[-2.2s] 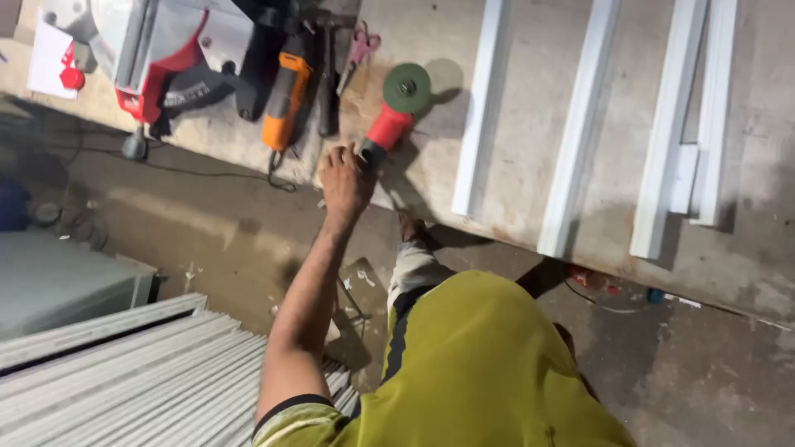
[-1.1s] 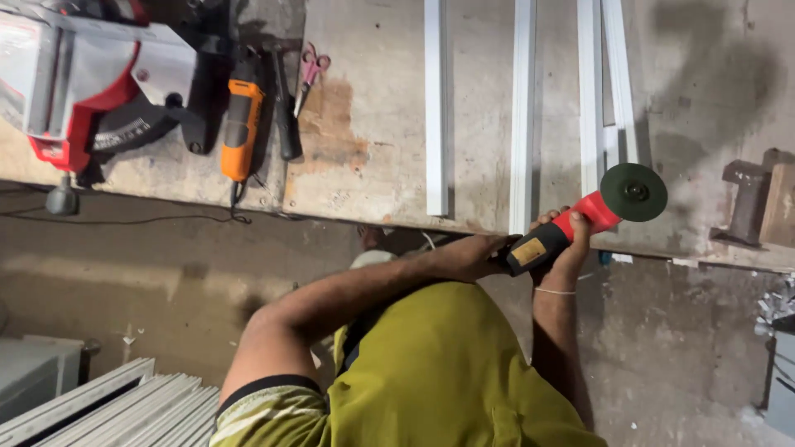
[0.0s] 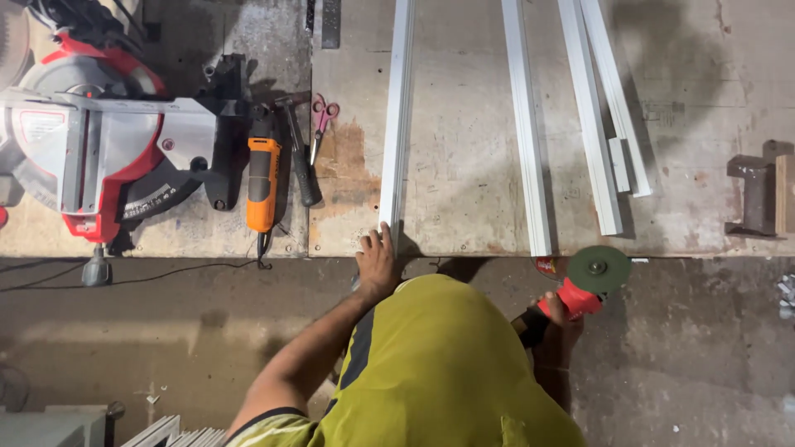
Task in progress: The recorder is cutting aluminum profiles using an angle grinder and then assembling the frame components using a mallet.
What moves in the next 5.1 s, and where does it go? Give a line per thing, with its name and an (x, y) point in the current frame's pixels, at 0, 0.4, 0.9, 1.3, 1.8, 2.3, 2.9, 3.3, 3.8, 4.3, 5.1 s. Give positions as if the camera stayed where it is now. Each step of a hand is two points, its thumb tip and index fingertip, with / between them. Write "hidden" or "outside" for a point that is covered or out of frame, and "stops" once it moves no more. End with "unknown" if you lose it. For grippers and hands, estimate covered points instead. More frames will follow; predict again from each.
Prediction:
red angle grinder with green disc: (574, 297) (554, 284) (554, 299) (556, 320) (557, 314) (543, 298) (551, 294) (554, 293) (556, 292) (555, 291) (556, 299)
long white aluminum profile: (396, 112) (427, 127) (455, 142) (480, 151) (474, 154) (494, 159) (504, 158) (507, 158) stops
left hand: (406, 263)/(381, 222) (426, 267)/(406, 229) (457, 162)/(474, 168) (497, 137)/(505, 145) (490, 148)/(489, 134) (503, 135)/(498, 142) (512, 138)/(511, 141) (514, 143)/(513, 146) (513, 147)/(512, 152) (511, 153)/(514, 153) (513, 162)/(514, 161)
right hand: (550, 294)/(556, 292) (533, 286)/(543, 277) (536, 297)/(549, 277) (536, 321)/(540, 302) (529, 317)/(543, 292) (515, 300)/(539, 272) (522, 298)/(535, 283) (527, 300)/(538, 286) (525, 297)/(537, 286) (523, 296)/(537, 286) (528, 301)/(540, 295)

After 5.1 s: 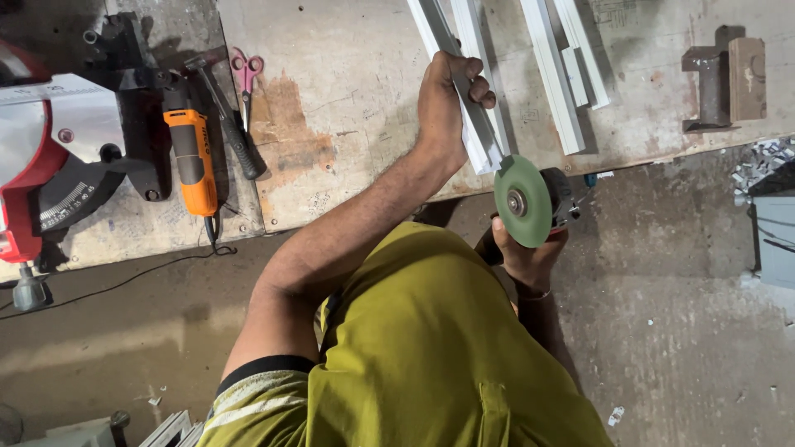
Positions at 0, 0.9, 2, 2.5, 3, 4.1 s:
red angle grinder with green disc: (527, 211) (523, 227) (509, 220) stops
left hand: (459, 69)/(460, 68) (445, 64)/(460, 55) (436, 61)/(460, 54) (438, 62)/(462, 56) (438, 62)/(462, 61) (444, 67)/(467, 62)
right hand: (499, 220)/(511, 211) (499, 230)/(508, 212) (482, 229)/(510, 193) (480, 229)/(511, 192) (480, 230)/(512, 193) (477, 226)/(508, 187)

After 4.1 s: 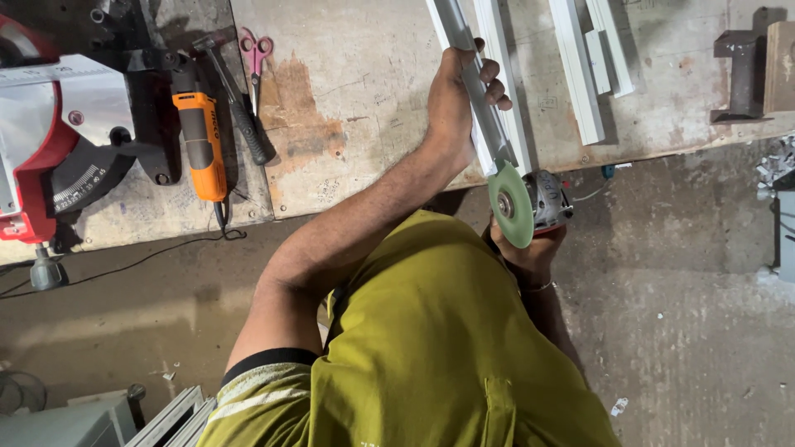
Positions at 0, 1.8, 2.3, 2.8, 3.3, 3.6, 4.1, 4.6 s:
red angle grinder with green disc: (524, 214) (560, 212) (561, 225) (539, 238) (536, 258) (530, 244) (528, 241) (525, 237)
long white aluminum profile: (467, 72) (271, 92) (409, 109) (421, 111) (451, 108) (460, 107) stops
left hand: (461, 54)/(486, 47) outside (370, 95)/(432, 113) (413, 60)/(453, 71) (422, 42)/(455, 53) (426, 42)/(457, 67) (430, 44)/(459, 70) (429, 50)/(458, 61)
right hand: (492, 222)/(526, 181) (534, 216)/(541, 206) (541, 221)/(543, 214) (521, 238)/(527, 222) (506, 261)/(532, 231) (501, 253)/(534, 217) (500, 251)/(540, 209) (498, 245)/(532, 205)

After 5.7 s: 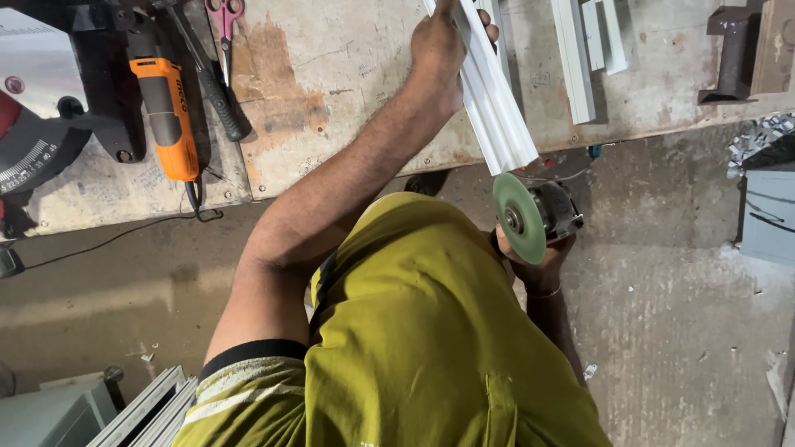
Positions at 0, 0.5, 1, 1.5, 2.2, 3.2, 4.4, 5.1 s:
red angle grinder with green disc: (529, 223) (529, 224) (527, 219) (523, 217) (565, 246) (628, 271) (328, 87) (263, 93)
long white aluminum profile: (479, 72) (479, 71) (476, 73) (475, 72) (446, 82) (463, 50) outside outside
left hand: outside/(483, 22) outside/(481, 16) outside/(479, 17) (446, 3)/(474, 21) (428, 10)/(464, 13) (464, 82)/(434, 38) (329, 197)/(308, 141) (293, 161)/(267, 141)
right hand: (497, 227)/(523, 203) (498, 230)/(531, 194) (496, 228)/(530, 185) (518, 235)/(537, 202) (537, 242)/(546, 231) (598, 270)/(618, 258) (332, 83)/(326, 97) (271, 107)/(281, 113)

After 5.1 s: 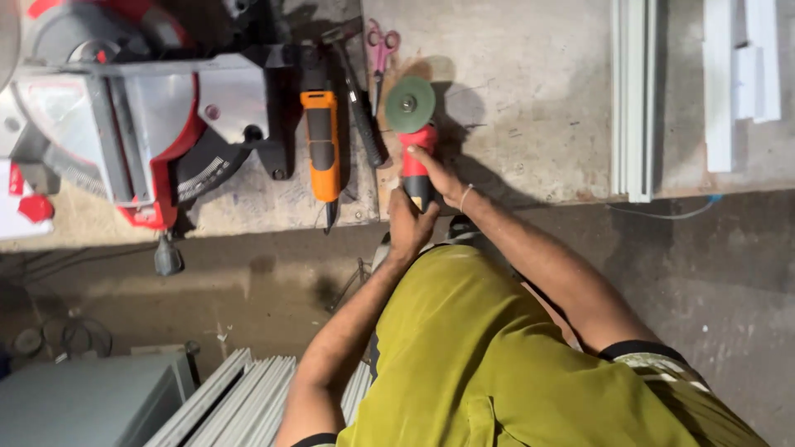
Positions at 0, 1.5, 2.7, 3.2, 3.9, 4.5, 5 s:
red angle grinder with green disc: (416, 143) (335, 68) stops
long white aluminum profile: (622, 93) outside (506, 48) stops
red-faced mallet with black grip: (355, 99) (355, 99) (355, 99) (355, 99) (355, 99) (281, 29) (652, 120)
chisel with white handle: hidden hidden hidden (427, 109) (293, 100) (263, 65) (476, 75)
left hand: (438, 206)/(410, 184) outside outside (438, 110)/(431, 100) (310, 95)/(287, 108) (302, 57)/(307, 60) (502, 75)/(492, 71)
right hand: (415, 152)/(417, 153) (568, 93)/(573, 76) (582, 83)/(592, 77) (641, 115)/(645, 117) (533, 118)/(535, 116) (533, 120)/(529, 116) (640, 120)/(629, 123)

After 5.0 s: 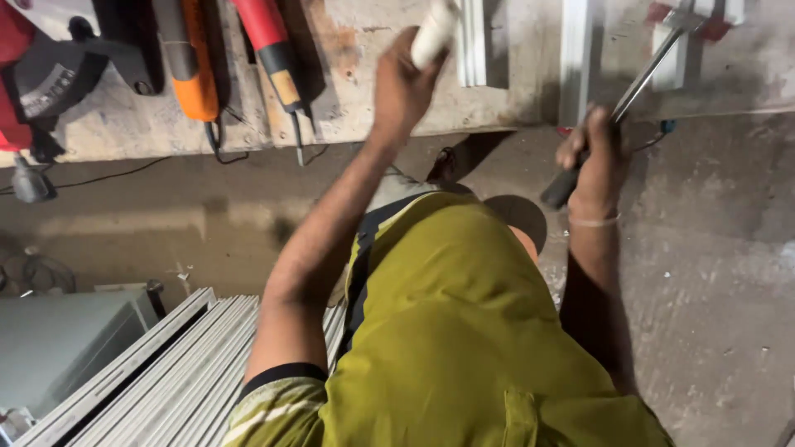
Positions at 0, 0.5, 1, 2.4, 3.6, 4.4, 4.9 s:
long white aluminum profile: (471, 37) (453, 30) (408, 54) (401, 76) (387, 62) (402, 65) (403, 51)
red-faced mallet with black grip: (625, 102) (577, 179) (541, 164) (527, 158) (458, 156) (505, 128) (513, 136)
chisel with white handle: (422, 52) (437, 51) (384, 94) (396, 92) (389, 95) (383, 94) (404, 87)
left hand: (451, 53)/(441, 47) (469, 51)/(438, 28) (415, 103)/(388, 97) (413, 103)/(413, 86) (402, 108)/(401, 83) (408, 106)/(403, 84) (418, 98)/(408, 75)
right hand: (594, 115)/(585, 115) (548, 196)/(548, 199) (516, 180)/(521, 179) (506, 166)/(508, 168) (467, 176)/(477, 167) (487, 147)/(492, 148) (491, 151)/(495, 153)

